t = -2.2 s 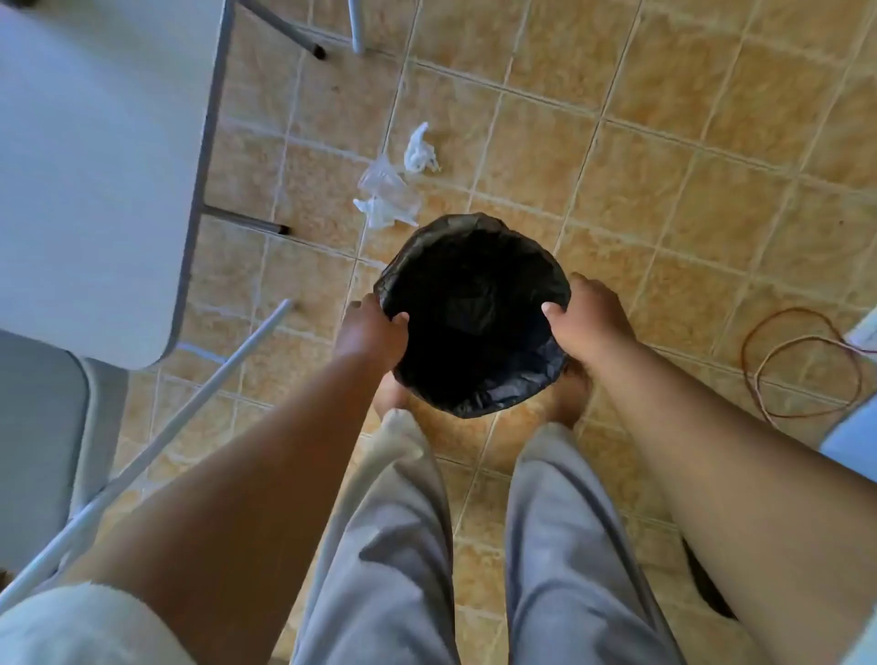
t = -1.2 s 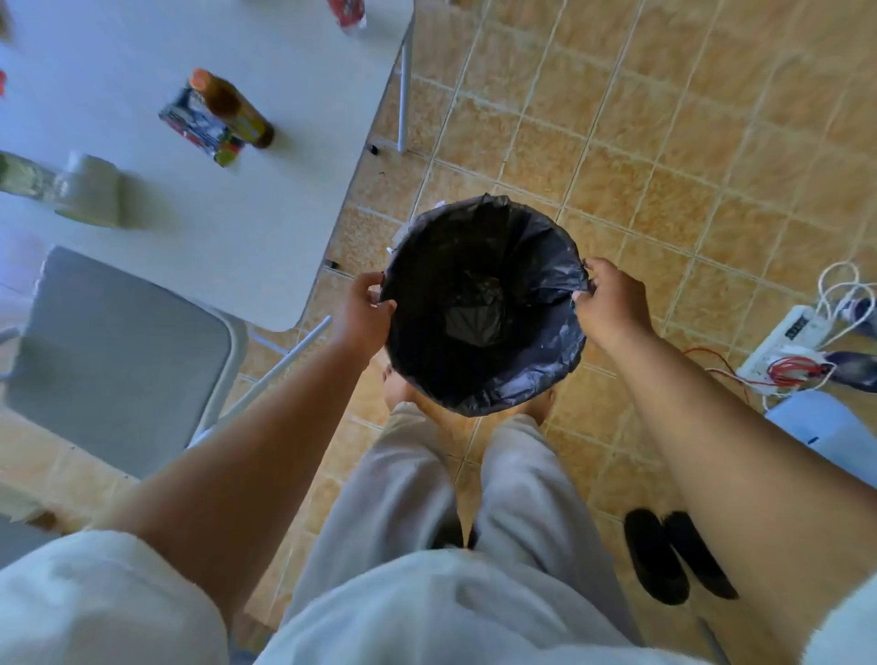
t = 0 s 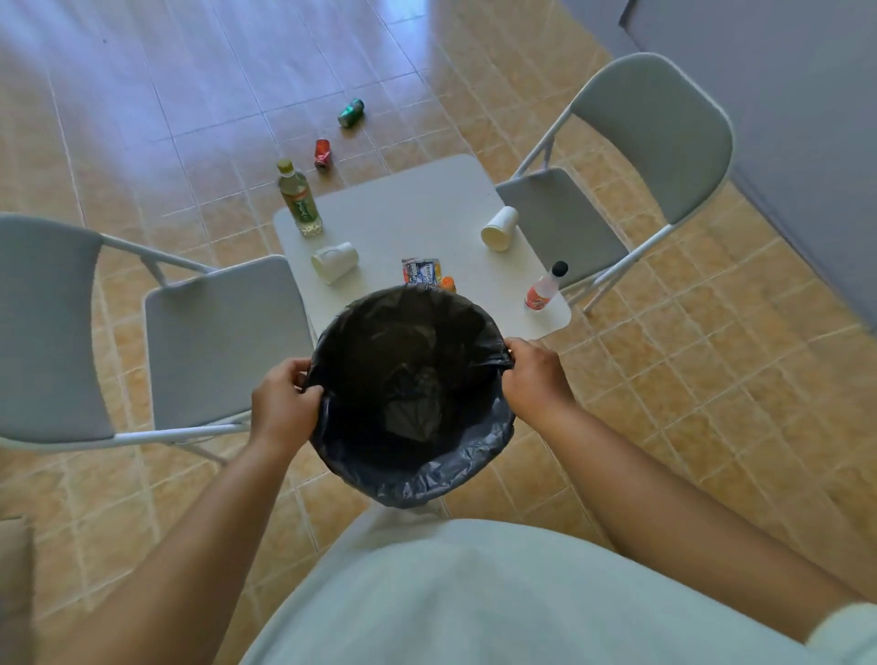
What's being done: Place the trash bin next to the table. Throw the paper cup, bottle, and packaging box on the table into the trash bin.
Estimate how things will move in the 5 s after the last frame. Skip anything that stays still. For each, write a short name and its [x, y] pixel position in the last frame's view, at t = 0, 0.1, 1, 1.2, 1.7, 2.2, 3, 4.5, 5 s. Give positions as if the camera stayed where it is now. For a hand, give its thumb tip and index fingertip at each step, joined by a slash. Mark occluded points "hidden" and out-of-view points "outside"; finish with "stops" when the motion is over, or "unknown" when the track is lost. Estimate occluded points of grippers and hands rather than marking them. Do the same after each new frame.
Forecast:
trash bin with black liner: [411, 395] [403, 378] [372, 312] [366, 313] [345, 284] stops
torn white paper cup: [334, 261] [334, 261] [334, 261] [334, 261] [334, 261] [334, 261] [322, 233] [333, 266] [333, 266]
left hand: [318, 385]/[318, 368] [309, 376]/[309, 360] [313, 366]/[299, 358] [304, 366]/[290, 360] [332, 325]/[274, 315] [332, 324]/[276, 314] [330, 326]/[275, 315] [316, 317]/[266, 308] [302, 303]/[253, 294]
right hand: [514, 366]/[503, 359] [498, 341]/[488, 335] [417, 236]/[390, 232] [414, 239]/[386, 232] [391, 236]/[385, 226] [341, 233]/[335, 220] [342, 237]/[335, 217] [377, 270]/[362, 238] [337, 205]/[337, 184]

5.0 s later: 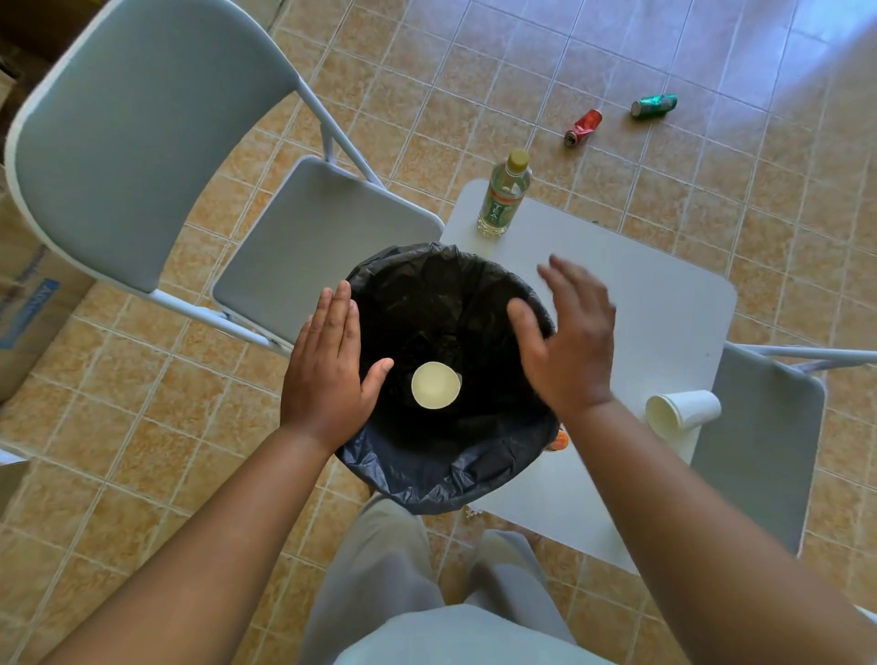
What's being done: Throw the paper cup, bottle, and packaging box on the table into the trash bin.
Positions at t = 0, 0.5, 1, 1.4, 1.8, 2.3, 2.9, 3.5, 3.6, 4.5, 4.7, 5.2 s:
green-label bottle with yellow cap: [504, 196] [497, 199] [524, 160] [448, 313] [415, 372] [438, 368] stops
flat printed packaging box: [561, 370] [561, 370] [561, 370] [561, 370] [561, 370] [561, 370] [561, 370] [561, 370] [560, 367] [574, 334] [470, 402] [486, 409]
right hand: [519, 299]/[546, 268] [531, 193]/[508, 154] [555, 149]/[576, 115] [503, 260]/[516, 239] [430, 326]/[442, 303] [482, 321]/[489, 289] [518, 343]/[542, 294] [555, 379]/[568, 364] [558, 382]/[570, 364] [596, 321]/[641, 287] [479, 392]/[487, 350] [485, 382]/[507, 337]

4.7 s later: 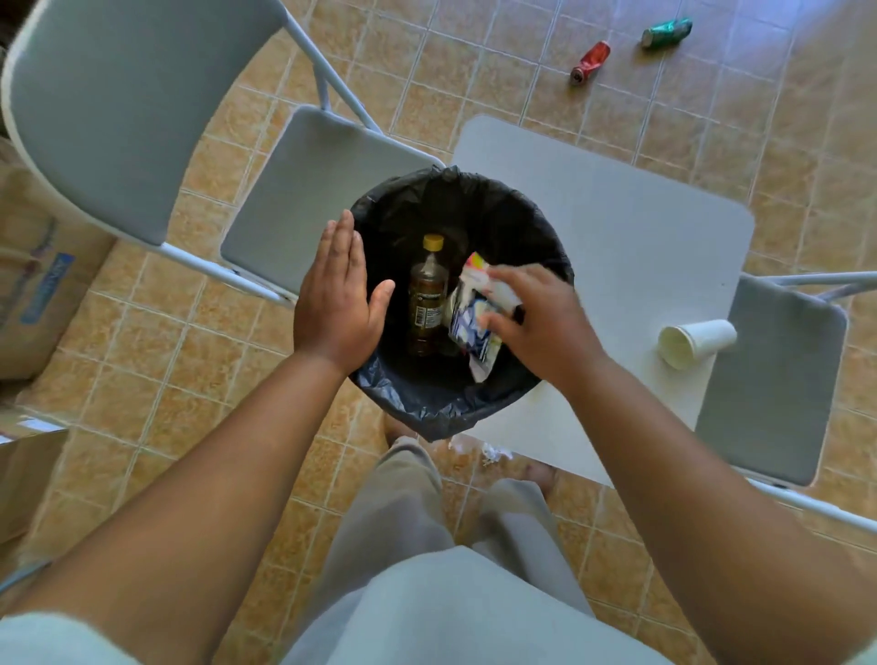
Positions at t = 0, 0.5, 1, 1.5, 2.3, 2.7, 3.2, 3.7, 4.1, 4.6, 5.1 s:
trash bin with black liner: [455, 302] [455, 302] [480, 294] [488, 294] [488, 294] [488, 294] [488, 294] [522, 306] [595, 334] [627, 351] [627, 351]
flat printed packaging box: [478, 315] [560, 346] stops
brown bottle with orange cap: [568, 366] [568, 366] [568, 366] [568, 366] [676, 250] [510, 303] [572, 364] stops
left hand: [386, 278]/[350, 229] [386, 278]/[351, 230] [424, 272]/[387, 223] [425, 271]/[389, 221] [425, 271]/[390, 222] [424, 270]/[389, 222] [424, 271]/[389, 222] [471, 279]/[440, 224] [556, 303]/[531, 246] [587, 315]/[564, 257] [591, 315]/[566, 256]
right hand: [488, 315]/[494, 273] [494, 306]/[514, 260] [536, 292]/[564, 245] [573, 387]/[573, 349] [774, 215]/[803, 188] [530, 266]/[536, 257] [551, 276]/[572, 234] [593, 300]/[620, 259] [681, 337]/[707, 301] [778, 365]/[794, 336] [694, 483]/[710, 464]

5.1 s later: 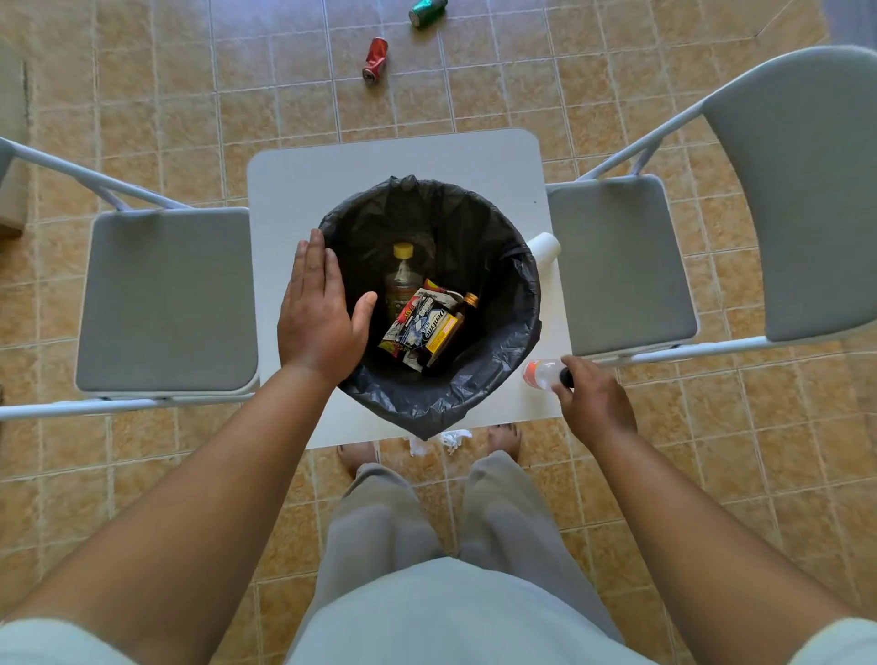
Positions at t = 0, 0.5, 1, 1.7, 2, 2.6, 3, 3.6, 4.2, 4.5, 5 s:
trash bin with black liner: [429, 303] [429, 303] [429, 303] [429, 303] [429, 303] [429, 303] [429, 303] [429, 303] [429, 303] [427, 303] [454, 494]
clear red-label bottle with black cap: [547, 374] [593, 195] [425, 332] stops
white paper cup: [544, 250] [544, 250] [544, 250] [544, 250] [544, 250] [557, 213] [572, 171] [458, 338] stops
left hand: [367, 290]/[323, 249] [366, 289]/[324, 248] [366, 291]/[324, 251] [365, 290]/[324, 249] [364, 288]/[324, 248] [363, 285]/[322, 246] [365, 287]/[324, 248] [364, 288]/[324, 248] [363, 291]/[326, 247] [315, 303]/[316, 248] [342, 441]/[381, 398]
right hand: [558, 385]/[566, 362] [645, 151]/[685, 137] [443, 272]/[460, 240] [490, 277]/[497, 241] [556, 220]/[559, 203] [535, 270]/[535, 253] [555, 201]/[603, 148] [488, 303]/[490, 259] [505, 292]/[523, 238] [542, 323]/[551, 286] [540, 606]/[567, 575]

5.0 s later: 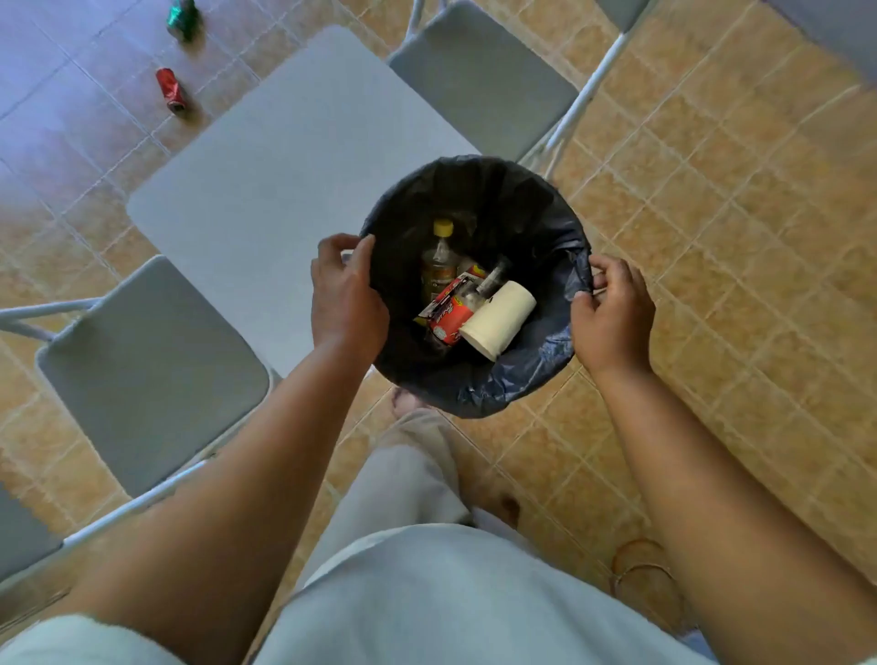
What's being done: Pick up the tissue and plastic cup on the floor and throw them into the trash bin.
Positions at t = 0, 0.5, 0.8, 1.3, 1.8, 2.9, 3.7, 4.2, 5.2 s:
trash bin with black liner: [476, 284] [554, 477] [532, 468] [546, 371] [552, 346] [544, 349] stops
crumpled white tissue: [472, 338] [472, 338] [472, 338] [472, 338] [472, 338] [472, 338] [467, 344] [518, 290] [526, 344]
left hand: [359, 294]/[363, 239] [476, 459]/[493, 422] [472, 439]/[488, 412] [492, 348]/[507, 322] [511, 312]/[525, 295] [536, 323]/[535, 295] [469, 335]/[475, 334] [517, 292]/[515, 286] [476, 302]/[465, 301]
right hand: [590, 296]/[592, 261] [644, 508]/[648, 474] [599, 495]/[605, 468] [594, 399]/[604, 380] [603, 362]/[615, 346] [573, 357]/[599, 337] stops

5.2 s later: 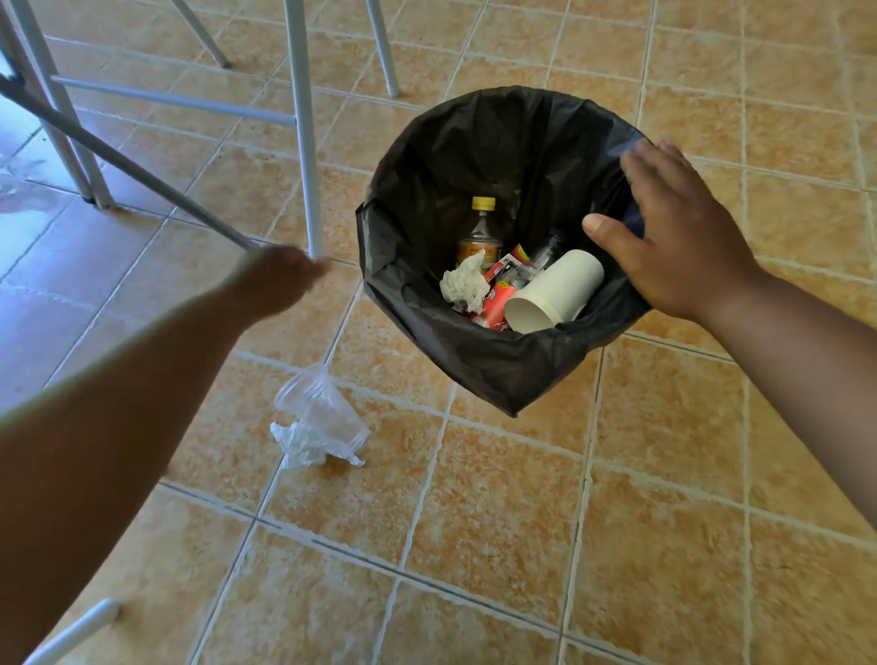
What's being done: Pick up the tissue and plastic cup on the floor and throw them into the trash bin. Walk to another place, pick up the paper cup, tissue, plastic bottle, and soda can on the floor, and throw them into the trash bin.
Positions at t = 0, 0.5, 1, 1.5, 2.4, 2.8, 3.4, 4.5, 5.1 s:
trash bin with black liner: [504, 245] [504, 245] [504, 245] [504, 245] [504, 245] [504, 245] [504, 245] [521, 245] [536, 243]
clear plastic cup: [323, 410] [316, 382] [422, 101] [467, 279] stops
twisted white tissue: [307, 446] [307, 446] [307, 446] [307, 446] [312, 453] [319, 405] [441, 156] [516, 264] [516, 264]
left hand: [321, 265]/[307, 282] [310, 358]/[300, 365] [346, 77]/[340, 31] [445, 202]/[417, 147] [351, 439]/[301, 400] [317, 398]/[316, 388] [429, 135]/[423, 115] [400, 187]/[406, 149] [368, 235]/[389, 184]
right hand: [593, 215]/[633, 147] [592, 215]/[632, 149] [593, 216]/[630, 149] [592, 215]/[629, 153] [592, 215]/[629, 153] [591, 215]/[627, 154] [592, 217]/[625, 156] [628, 202]/[649, 146] [712, 226]/[695, 178]

